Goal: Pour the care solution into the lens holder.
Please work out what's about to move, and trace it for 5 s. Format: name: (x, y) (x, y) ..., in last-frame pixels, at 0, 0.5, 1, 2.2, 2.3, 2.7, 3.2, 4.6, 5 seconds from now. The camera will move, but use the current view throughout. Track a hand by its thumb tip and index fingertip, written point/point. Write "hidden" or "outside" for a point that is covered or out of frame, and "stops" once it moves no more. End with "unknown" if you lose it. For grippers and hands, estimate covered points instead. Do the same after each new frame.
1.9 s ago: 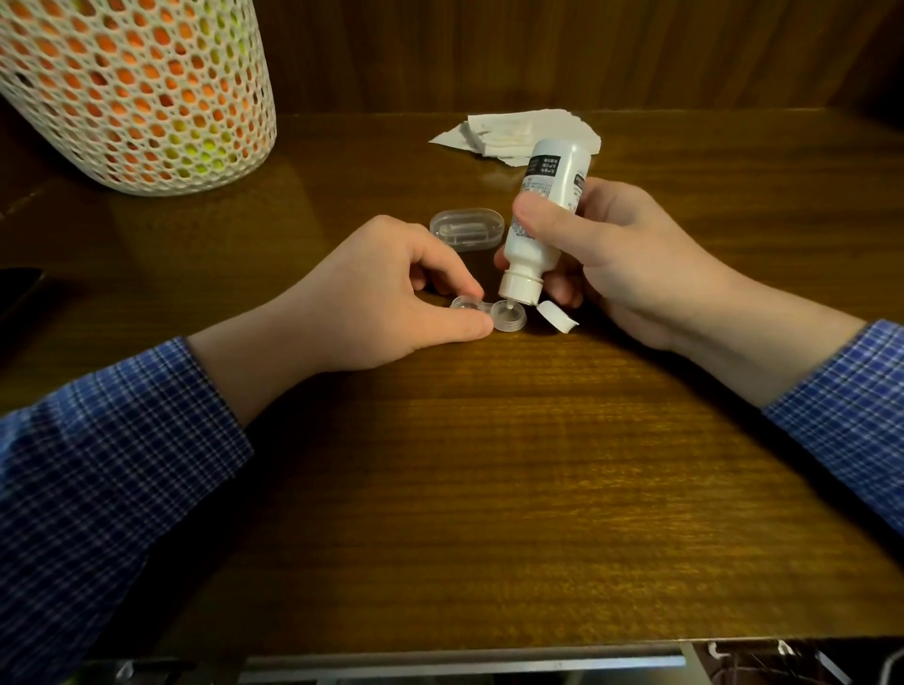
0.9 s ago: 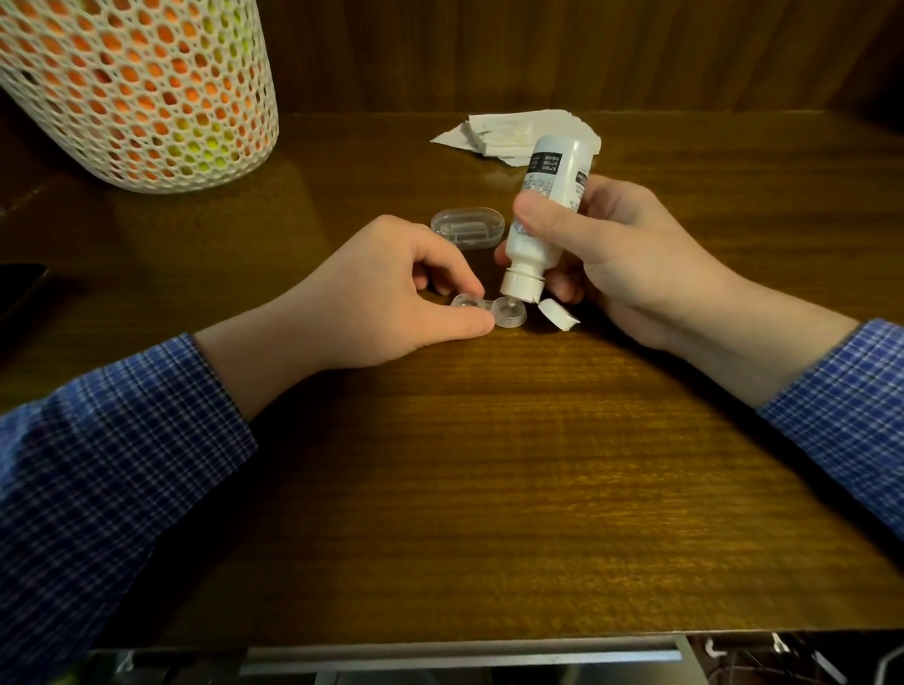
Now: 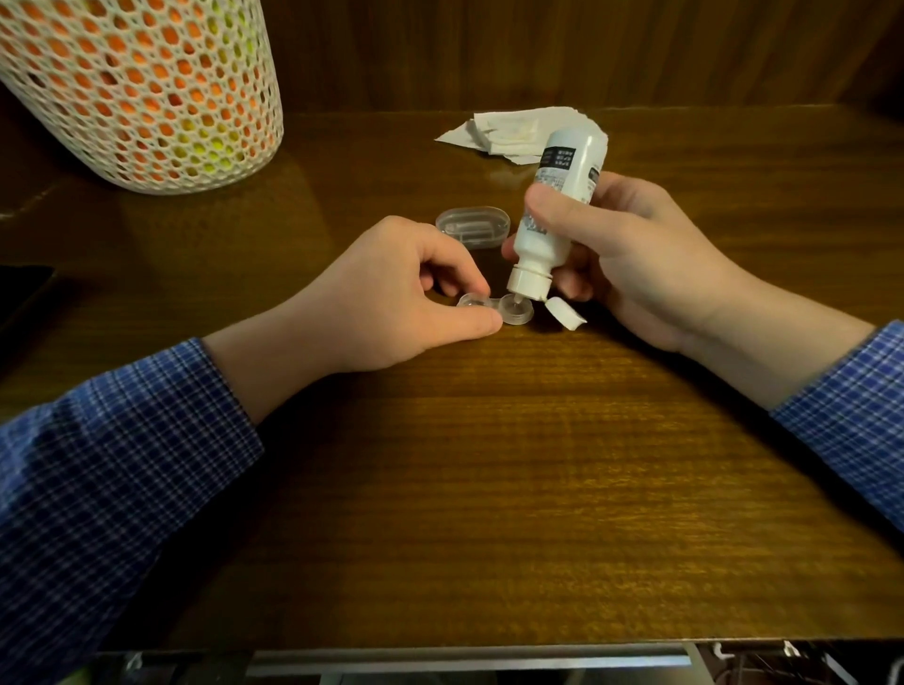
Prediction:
white care solution bottle: (558, 208) (558, 207) (561, 205) (561, 206) (560, 206) (562, 205) (570, 200) (580, 194) (576, 195)
right hand: (531, 195)/(526, 210) (529, 193)/(526, 207) (533, 184)/(531, 203) (531, 189)/(529, 200) (530, 191)/(527, 202) (532, 183)/(528, 200) (549, 170)/(543, 197) (566, 151)/(553, 193) (556, 159)/(549, 195)

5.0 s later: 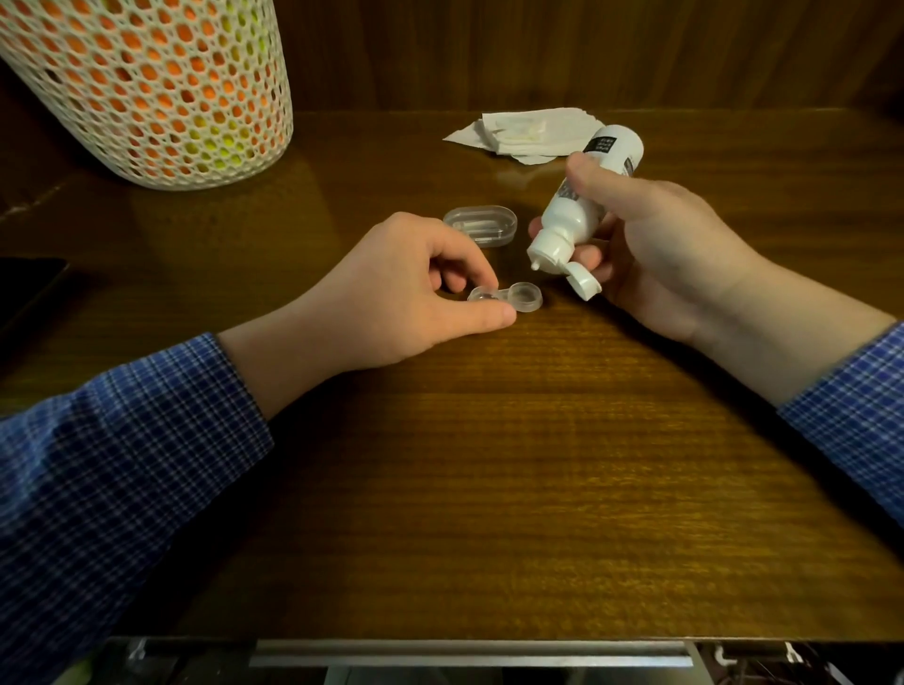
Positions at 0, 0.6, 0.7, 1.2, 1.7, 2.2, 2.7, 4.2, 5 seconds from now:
clear two-well lens holder: (506, 297) (506, 300) (506, 300) (505, 301) (533, 314) (535, 311) (514, 304) stops
left hand: (512, 310)/(507, 295) (512, 313)/(507, 295) (513, 313)/(506, 294) (523, 338)/(502, 299) (511, 338)/(513, 326) (536, 335)/(545, 207) (518, 321)/(523, 213) (513, 317)/(515, 221) (512, 317)/(515, 222)
right hand: (564, 159)/(557, 195) (539, 185)/(538, 196) (541, 182)/(540, 196) (569, 154)/(561, 197) (578, 151)/(567, 196) (583, 151)/(573, 189) (562, 168)/(560, 198) (543, 188)/(543, 199) (549, 179)/(546, 201)

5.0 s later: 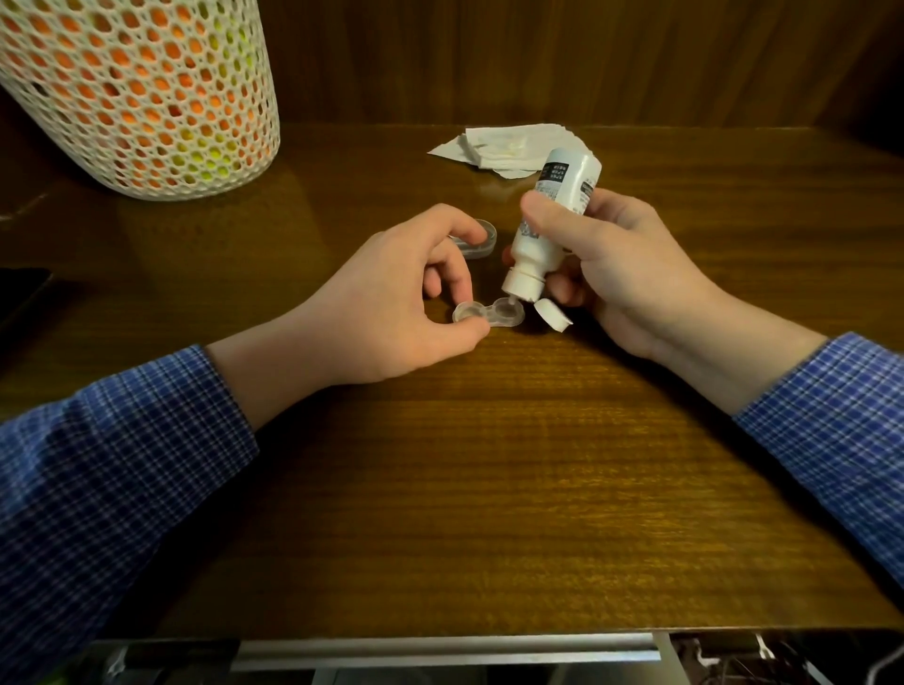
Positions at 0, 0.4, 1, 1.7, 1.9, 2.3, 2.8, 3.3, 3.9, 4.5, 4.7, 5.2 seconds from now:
white care solution bottle: (551, 220) (554, 221) (552, 221) (557, 219) (553, 222) (554, 220) (552, 221) (564, 219) (553, 224) (565, 210) (540, 203) (523, 215)
right hand: (525, 196)/(523, 216) (525, 196)/(525, 215) (522, 199)/(521, 215) (531, 193)/(530, 215) (526, 199)/(525, 214) (523, 199)/(522, 214) (523, 198)/(524, 214) (538, 186)/(534, 224) (522, 199)/(525, 222) (545, 174)/(534, 212) (515, 176)/(511, 208) (494, 199)/(489, 208)

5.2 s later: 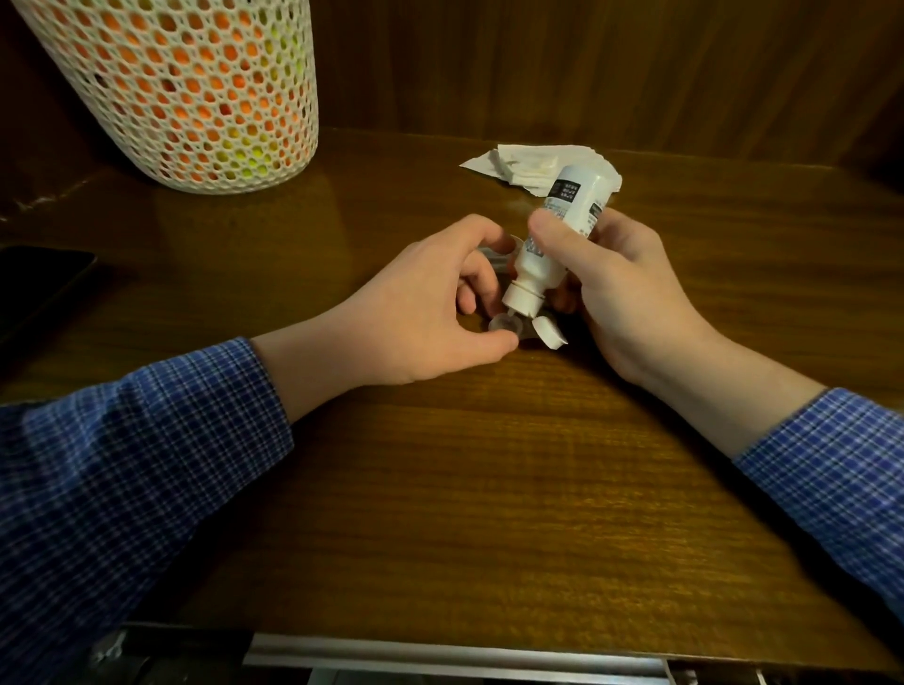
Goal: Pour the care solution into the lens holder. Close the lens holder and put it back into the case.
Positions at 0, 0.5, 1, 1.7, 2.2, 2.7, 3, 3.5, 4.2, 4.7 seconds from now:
white care solution bottle: (559, 234) (600, 218) (607, 208) (580, 196) (602, 186) (827, 190) (850, 218) (858, 216) (839, 216) (839, 216)
pink lens holder cap: hidden hidden hidden hidden hidden (661, 333) (661, 333) (661, 333) (617, 303) (583, 281)
left hand: (522, 340)/(518, 241) (522, 342)/(524, 243) (557, 249)/(500, 153) (522, 203)/(517, 142) (550, 217)/(538, 128) (827, 182)/(883, 100) (841, 211)/outside (833, 112)/(880, 12) (534, 261)/(513, 280) (528, 339)/(529, 292)
right hand: (534, 217)/(525, 225) (584, 186)/(565, 218) (613, 172)/(566, 190) (607, 178)/(558, 195) (625, 178)/(579, 203) (758, 235)/(780, 195) (774, 243)/(823, 216) (805, 237)/(845, 213) (642, 338)/(616, 316) (583, 291)/(576, 267)

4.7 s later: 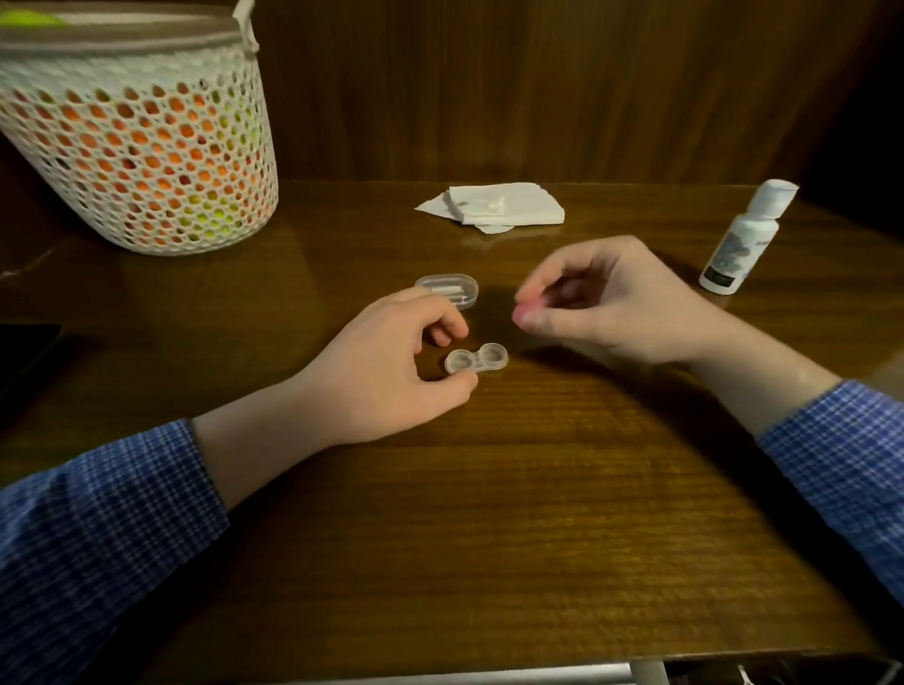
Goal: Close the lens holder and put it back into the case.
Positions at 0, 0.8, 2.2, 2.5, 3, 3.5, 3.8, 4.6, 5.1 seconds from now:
pink lens holder cap: (528, 314) (491, 352) (488, 355) stops
left hand: (480, 373)/(479, 328) (474, 372)/(475, 312) stops
right hand: (526, 325)/(518, 304) (497, 362)/(496, 348) (486, 369)/(492, 363) (490, 371)/(488, 366) (483, 374)/(486, 363) (478, 374)/(486, 363) (490, 373)/(485, 362) stops

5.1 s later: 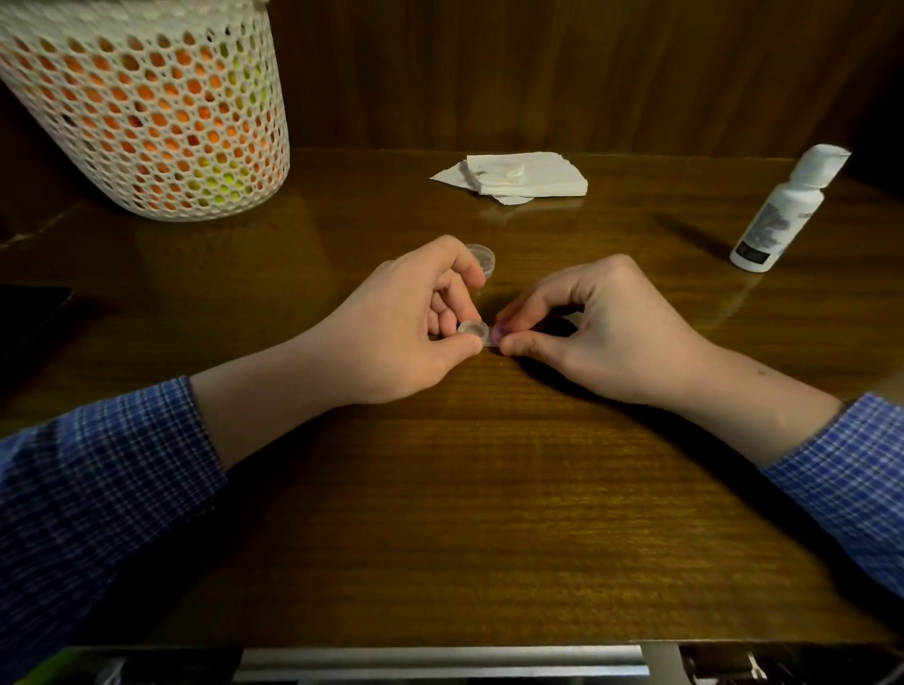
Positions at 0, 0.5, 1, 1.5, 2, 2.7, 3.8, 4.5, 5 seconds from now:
pink lens holder cap: (501, 332) (507, 324) (492, 320) (474, 328) (467, 330) stops
pink lens holder cap: hidden hidden hidden hidden (585, 287) (555, 286) (502, 328) stops
left hand: (482, 342)/(490, 282) (455, 352)/(488, 268) (458, 339)/(484, 272) (488, 344)/(491, 272) (484, 345)/(495, 281) (481, 347)/(492, 293) (476, 349)/(486, 332) stops
right hand: (500, 347)/(497, 340) (508, 334)/(505, 324) (516, 334)/(505, 320) (493, 352)/(485, 291) (578, 279)/(586, 247) (549, 297)/(528, 278) (500, 342)/(497, 328) (500, 343)/(496, 329) (507, 346)/(501, 340)

